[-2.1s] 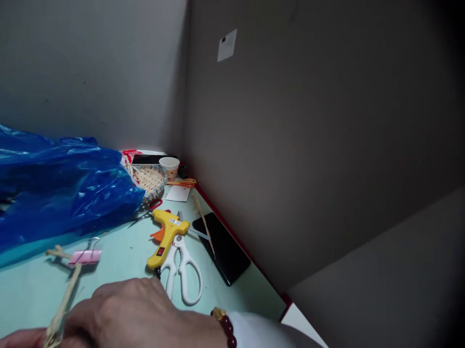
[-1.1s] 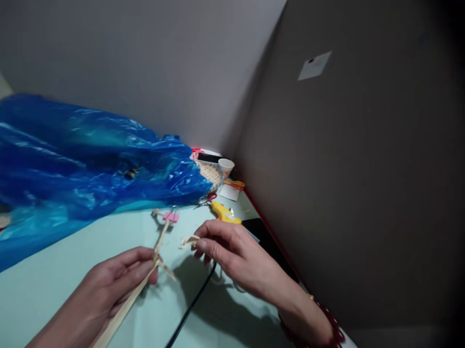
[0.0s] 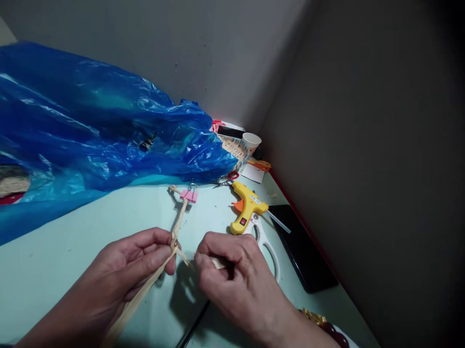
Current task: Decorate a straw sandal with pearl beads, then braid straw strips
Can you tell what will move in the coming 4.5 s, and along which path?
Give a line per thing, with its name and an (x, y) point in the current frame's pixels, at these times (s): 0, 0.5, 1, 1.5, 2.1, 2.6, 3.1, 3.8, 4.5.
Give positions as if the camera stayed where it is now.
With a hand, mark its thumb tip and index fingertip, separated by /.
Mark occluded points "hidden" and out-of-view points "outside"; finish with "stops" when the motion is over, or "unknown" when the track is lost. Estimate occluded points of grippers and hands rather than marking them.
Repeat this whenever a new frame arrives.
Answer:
single straw strip: (217, 263) (195, 249) (193, 256) (205, 285) (233, 282) (259, 279) (261, 278) hidden hidden
left hand: (185, 246)/(176, 253) (183, 247)/(176, 242) unknown
right hand: (201, 258)/(213, 279) (196, 243)/(182, 246) (199, 252)/(198, 263) (193, 291)/(179, 286) (188, 262)/(182, 268) (195, 253)/(199, 271) (194, 258)/(199, 275) (173, 288)/(170, 299) (178, 264)/(177, 263)

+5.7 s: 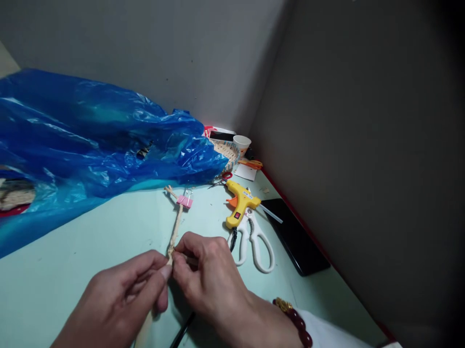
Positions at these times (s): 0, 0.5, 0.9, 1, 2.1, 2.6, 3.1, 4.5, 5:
right hand: (178, 260)/(177, 272) (176, 258)/(166, 272) (183, 253)/(184, 271) (182, 251)/(185, 270) (192, 288)/(182, 281) (158, 300)/(158, 297) (176, 251)/(177, 266) (176, 264)/(180, 277) (170, 262)/(177, 271)

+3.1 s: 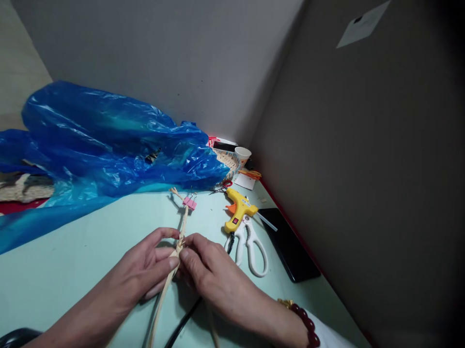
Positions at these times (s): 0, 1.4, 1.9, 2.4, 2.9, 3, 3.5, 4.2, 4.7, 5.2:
left hand: (191, 252)/(187, 238) (172, 257)/(156, 297) (162, 303)/(184, 281) unknown
right hand: (180, 248)/(179, 263) (178, 261)/(182, 272) (175, 257)/(180, 266) (176, 252)/(184, 263) (179, 260)/(179, 271) (181, 259)/(179, 272) (186, 262)/(187, 275) (175, 297)/(167, 289) (179, 260)/(180, 259) (179, 261)/(180, 290)

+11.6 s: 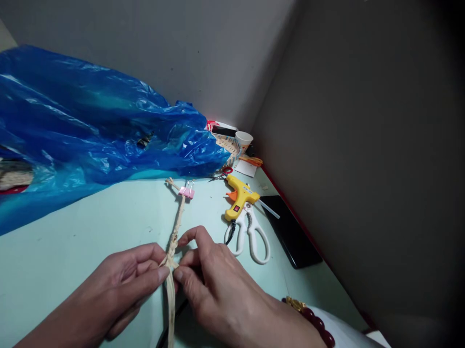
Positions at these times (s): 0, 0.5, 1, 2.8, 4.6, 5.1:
right hand: (179, 269)/(176, 252) (146, 335)/outside unknown

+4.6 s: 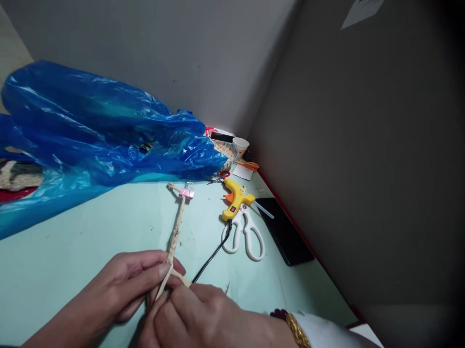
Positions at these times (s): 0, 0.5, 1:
left hand: (176, 264)/(178, 280) (179, 269)/(182, 277) (179, 269)/(175, 243)
right hand: (149, 330)/(158, 342) (171, 261)/(177, 266) (164, 277)/(175, 299)

